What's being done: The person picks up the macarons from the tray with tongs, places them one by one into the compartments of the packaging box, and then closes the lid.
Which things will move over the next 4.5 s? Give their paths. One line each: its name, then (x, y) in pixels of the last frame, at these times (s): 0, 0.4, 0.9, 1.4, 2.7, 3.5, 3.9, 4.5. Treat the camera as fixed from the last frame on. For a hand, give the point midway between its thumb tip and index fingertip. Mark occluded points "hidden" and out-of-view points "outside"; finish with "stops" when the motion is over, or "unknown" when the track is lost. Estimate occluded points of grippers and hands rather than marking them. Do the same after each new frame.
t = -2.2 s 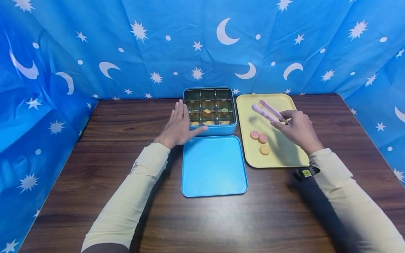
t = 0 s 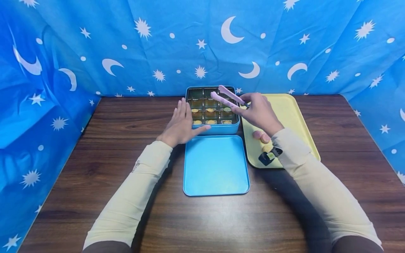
pink-tipped tongs: (230, 98) (256, 108) (277, 129) (283, 141) (281, 129) (254, 100) (240, 94) (238, 94)
pink macaron: (265, 138) (265, 138) (265, 138) (265, 138) (267, 122) (242, 93) (231, 89) (226, 101)
right hand: (226, 106) (251, 115) (271, 135) (277, 147) (275, 135) (248, 106) (236, 102) (233, 102)

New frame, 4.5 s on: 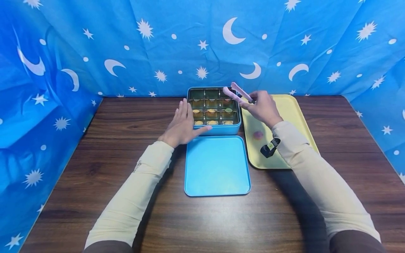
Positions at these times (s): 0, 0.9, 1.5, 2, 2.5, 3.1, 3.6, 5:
pink-tipped tongs: (239, 94) (271, 118) (276, 138) (274, 141) (273, 130) (261, 106) (241, 94) (237, 94)
pink macaron: (258, 135) (258, 135) (258, 135) (260, 134) (261, 122) (249, 99) (230, 88) (212, 100)
right hand: (234, 103) (265, 125) (270, 143) (268, 145) (268, 136) (255, 114) (236, 103) (232, 103)

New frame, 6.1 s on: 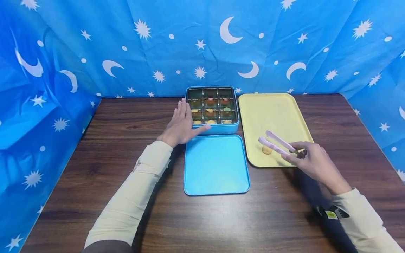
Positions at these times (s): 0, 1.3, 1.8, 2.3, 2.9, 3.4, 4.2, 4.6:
pink-tipped tongs: (279, 145) (278, 146) (260, 121) (230, 101) (213, 93) (209, 94) (220, 93) (240, 95)
yellow macaron: (267, 150) (265, 140) (246, 114) (218, 96) (203, 88) (201, 90) (196, 101) (196, 101)
right hand: (275, 151) (274, 153) (255, 128) (227, 108) (207, 101) (204, 102) (215, 102) (236, 103)

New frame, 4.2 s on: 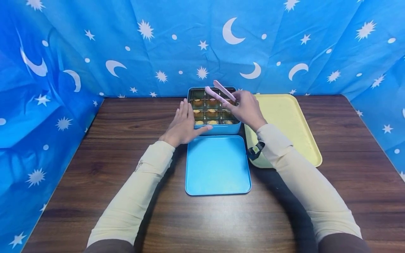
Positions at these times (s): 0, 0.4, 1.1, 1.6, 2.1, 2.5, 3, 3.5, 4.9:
pink-tipped tongs: (222, 93) (243, 95) (291, 107) (315, 119) (321, 129) (322, 131) (321, 131) (322, 132) (323, 134)
right hand: (217, 103) (239, 104) (284, 114) (305, 125) (311, 134) (312, 137) (312, 138) (312, 136) (239, 160)

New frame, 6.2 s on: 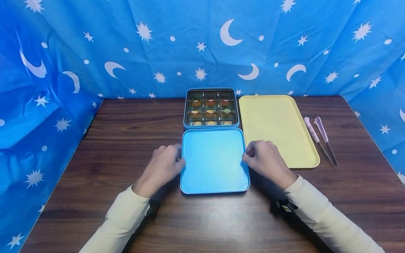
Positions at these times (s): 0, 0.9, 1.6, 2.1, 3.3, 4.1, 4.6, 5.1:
blue square lid: (215, 161) (219, 110) (217, 87) (218, 84) (218, 95) (214, 98) (213, 102) (211, 105)
left hand: (175, 154) (182, 116) (181, 98) (180, 92) (184, 101) (183, 105) (183, 110) (182, 115)
right hand: (235, 154) (246, 107) (239, 92) (235, 88) (230, 98) (224, 104) (221, 109) (220, 112)

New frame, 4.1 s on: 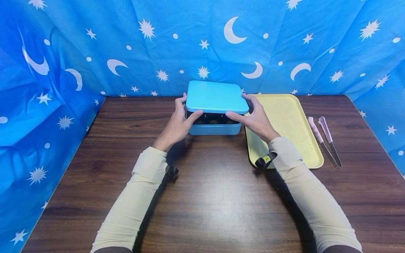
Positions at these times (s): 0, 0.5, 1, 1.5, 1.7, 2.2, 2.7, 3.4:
blue square lid: (216, 97) (215, 100) (214, 104) stops
left hand: (186, 103) (185, 109) (184, 113) (184, 112) (183, 112) (183, 109) (195, 99) (196, 99)
right hand: (227, 103) (224, 108) (222, 111) (222, 112) unknown

